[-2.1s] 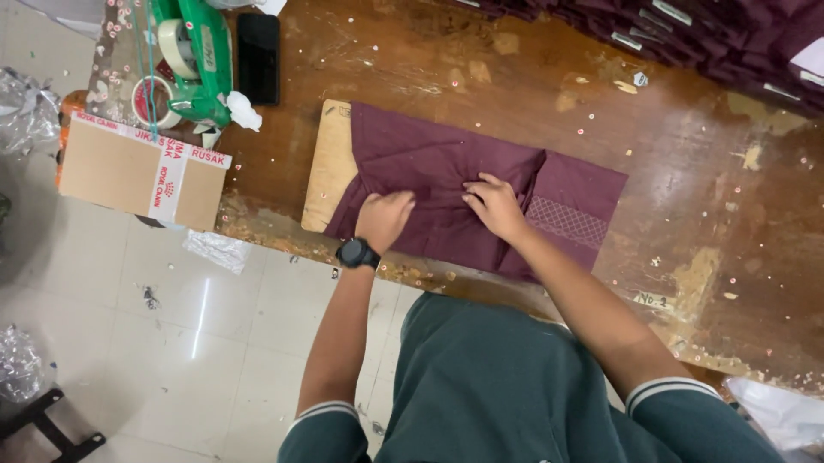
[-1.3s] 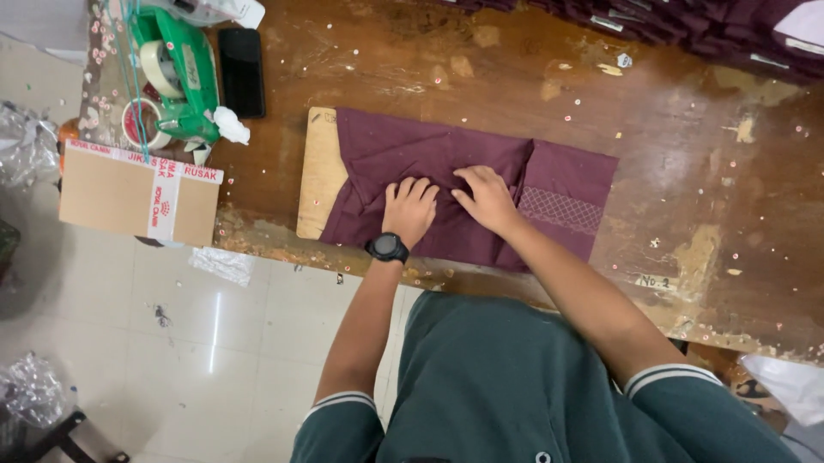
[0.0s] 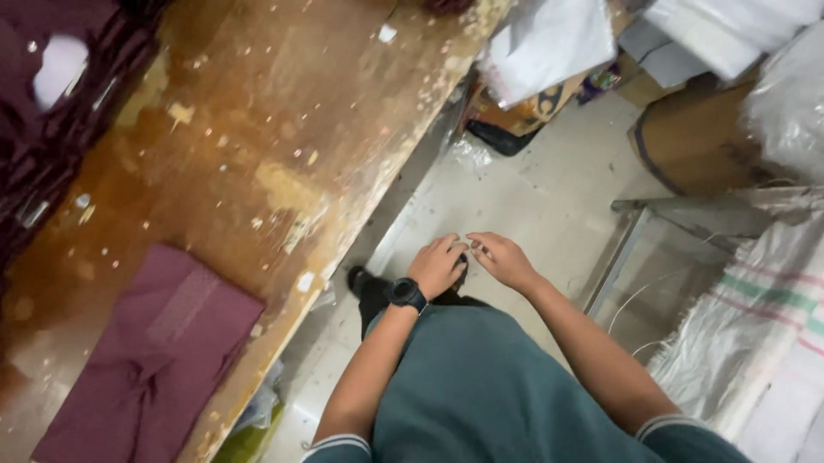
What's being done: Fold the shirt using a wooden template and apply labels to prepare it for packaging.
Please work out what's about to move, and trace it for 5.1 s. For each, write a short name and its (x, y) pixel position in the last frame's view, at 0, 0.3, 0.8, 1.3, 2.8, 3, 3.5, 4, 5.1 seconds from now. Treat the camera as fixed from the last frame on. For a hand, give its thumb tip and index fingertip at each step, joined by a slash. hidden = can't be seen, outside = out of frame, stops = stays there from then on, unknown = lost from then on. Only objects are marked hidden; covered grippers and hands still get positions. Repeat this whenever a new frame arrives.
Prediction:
yellow sheet of red stickers: hidden hidden hidden hidden (500, 54) (492, 88) (513, 140) (390, 241) (189, 432)
stack of clear plastic bags: (547, 45) (547, 45) (547, 45) (543, 40) (568, 21) (548, 35) (548, 59) stops
left hand: (464, 265)/(467, 248) (506, 206)/(509, 184) (517, 98)/(505, 96) (514, 86)/(493, 101) (503, 22)/(492, 22) (498, 56)/(485, 56) (516, 111)/(507, 111) (387, 370)/(386, 322) outside
right hand: (475, 251)/(467, 237) (523, 212)/(517, 195) (560, 98)/(559, 87) (544, 82)/(542, 53) (576, 28)/(582, 16) (535, 85)/(537, 60) (539, 95)/(526, 101) (389, 208)/(355, 180) outside

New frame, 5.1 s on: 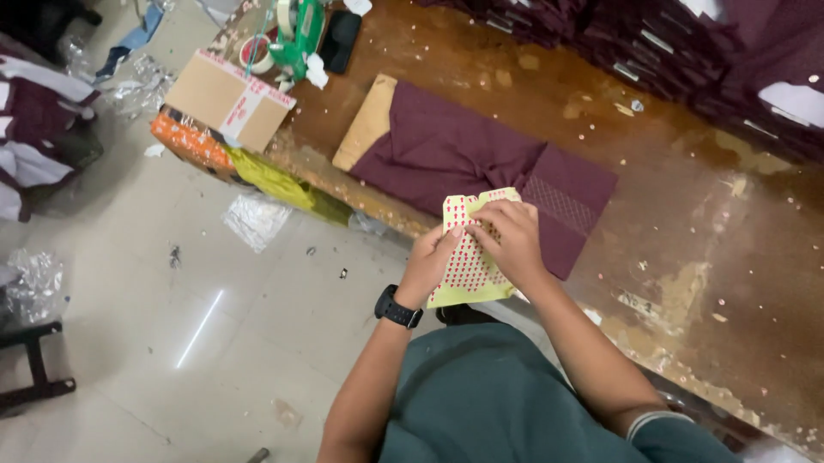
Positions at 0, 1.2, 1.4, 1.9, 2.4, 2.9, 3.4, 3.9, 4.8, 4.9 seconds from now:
yellow sheet of red stickers: (474, 251) (369, 58) (361, 50) stops
left hand: (461, 230)/(469, 238) outside (394, 10)/(397, 10) (430, 90)/(437, 83) (498, 182)/(509, 168) (461, 161)/(469, 140) (443, 160)/(452, 145) (441, 152)/(450, 135) (439, 161)/(448, 141) (438, 162)/(447, 141)
right hand: (467, 227)/(471, 218) (390, 90)/(393, 88) (393, 95)/(397, 93) (439, 119)/(442, 119) (565, 201)/(568, 204) (530, 188)/(533, 190) (494, 187)/(498, 188) (467, 177)/(470, 175) (455, 181)/(460, 180) (455, 183)/(460, 181)

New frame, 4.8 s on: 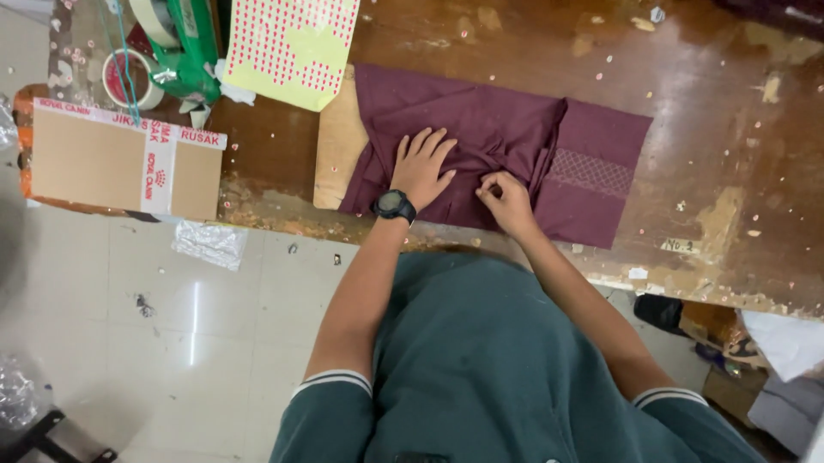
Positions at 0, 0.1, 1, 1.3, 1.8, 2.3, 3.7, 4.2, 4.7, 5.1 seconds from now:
left hand: (451, 171)/(454, 143) (450, 172)/(453, 143) (450, 172)/(451, 144) (449, 172)/(451, 144) (451, 172)/(454, 143) (455, 170)/(455, 140) (458, 169)/(458, 140) (459, 172)/(459, 142) (554, 234)/(558, 216) (590, 260)/(596, 220)
right hand: (479, 192)/(483, 189) (478, 193)/(483, 189) (476, 192)/(481, 190) (475, 189)/(480, 187) (476, 187)/(482, 185) (482, 183)/(487, 182) (480, 193)/(481, 173) (471, 210)/(474, 181) (631, 194)/(630, 167) (635, 185)/(619, 171)

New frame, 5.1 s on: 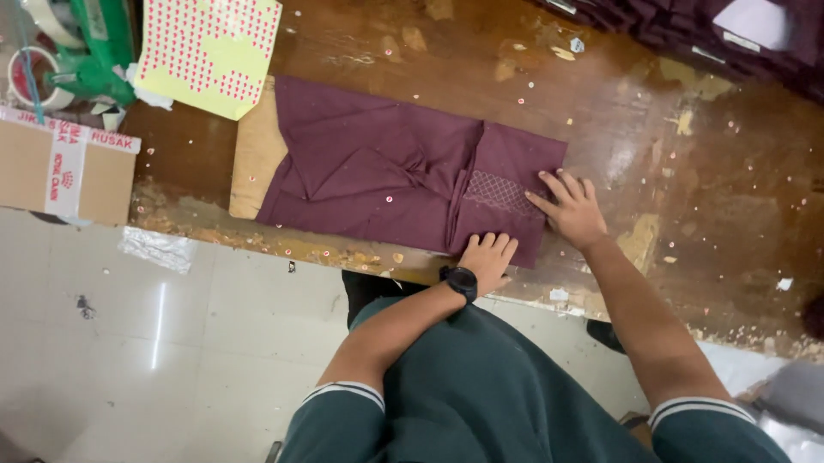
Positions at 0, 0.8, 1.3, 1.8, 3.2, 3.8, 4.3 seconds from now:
maroon shirt: (412, 176) (333, 163) (321, 167) (363, 158) (379, 143) (352, 130) (352, 130)
wooden folding board: (256, 154) (256, 154) (258, 146) (419, 227) (464, 219) (546, 193) (543, 192)
left hand: (508, 280)/(514, 241) (265, 221)/(264, 220) (247, 210)/(238, 218) (332, 255)/(339, 248) (358, 222)/(366, 225) (301, 204)/(301, 207) (95, 141)/(63, 108)
right hand: (548, 209)/(532, 195) (245, 160)/(237, 148) (306, 100)/(315, 78) (465, 153)/(443, 146) (481, 238)/(483, 242) (513, 217)/(532, 207) (343, 192)/(338, 183)

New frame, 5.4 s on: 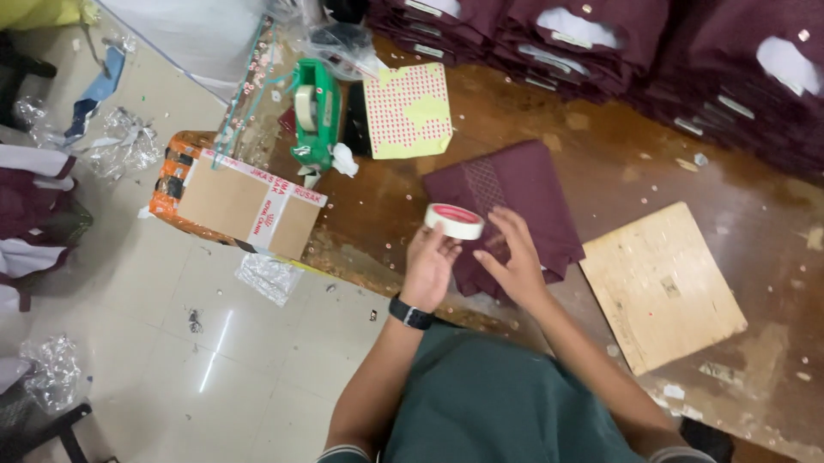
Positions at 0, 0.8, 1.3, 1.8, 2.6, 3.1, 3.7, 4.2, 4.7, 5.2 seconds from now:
white tape roll with red core: (453, 221) (545, 247) (534, 241) (525, 243) (518, 246) (525, 237) (557, 258) (543, 242) (544, 241) (518, 309)
left hand: (438, 220)/(436, 223) (550, 264)/(545, 247) (555, 266)/(555, 249) (547, 262)/(545, 247) (537, 271)/(534, 263) (548, 275)/(547, 260) (573, 279)/(584, 255) (570, 265)/(574, 260) (563, 268)/(573, 254) (544, 327)/(530, 325)
right hand: (479, 252)/(487, 220) (567, 263)/(571, 246) (562, 253)/(563, 247) (559, 252)/(555, 250) (564, 252)/(556, 250) (560, 250)/(567, 241) (582, 269)/(582, 266) (586, 265)/(597, 241) (577, 272)/(572, 267) (535, 322)/(533, 323)

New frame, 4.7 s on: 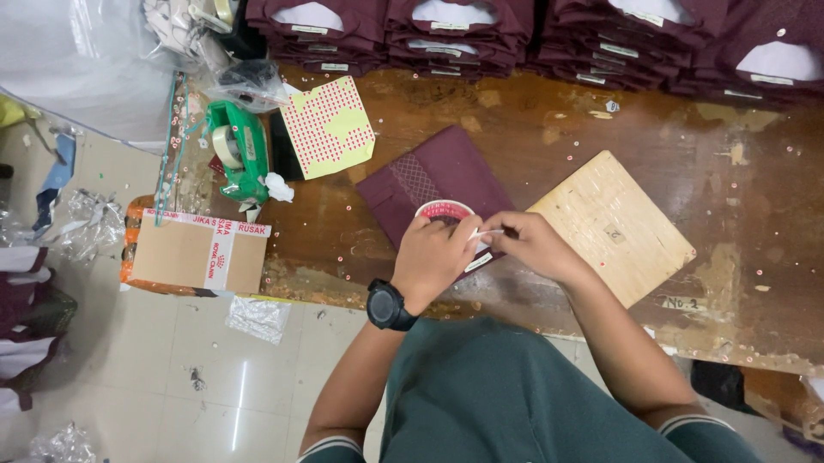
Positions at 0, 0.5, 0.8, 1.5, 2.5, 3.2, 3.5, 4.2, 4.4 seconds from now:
white tape roll with red core: (445, 217) (456, 289) (453, 280) (451, 271) (445, 237) (444, 231) (458, 230) (500, 247) (506, 249)
left hand: (471, 238)/(476, 223) (481, 299)/(472, 301) (473, 297)/(466, 295) (468, 289)/(464, 294) (464, 258)/(458, 264) (468, 246)/(456, 243) (476, 245)/(467, 244) (513, 256)/(505, 260) (523, 256)/(515, 259)
right hand: (483, 239)/(478, 235) (476, 297)/(475, 298) (481, 292)/(482, 294) (480, 284)/(480, 287) (479, 247)/(471, 251) (524, 263)/(522, 249) (563, 296)/(561, 293) (622, 297)/(626, 292) (617, 295)/(619, 291)

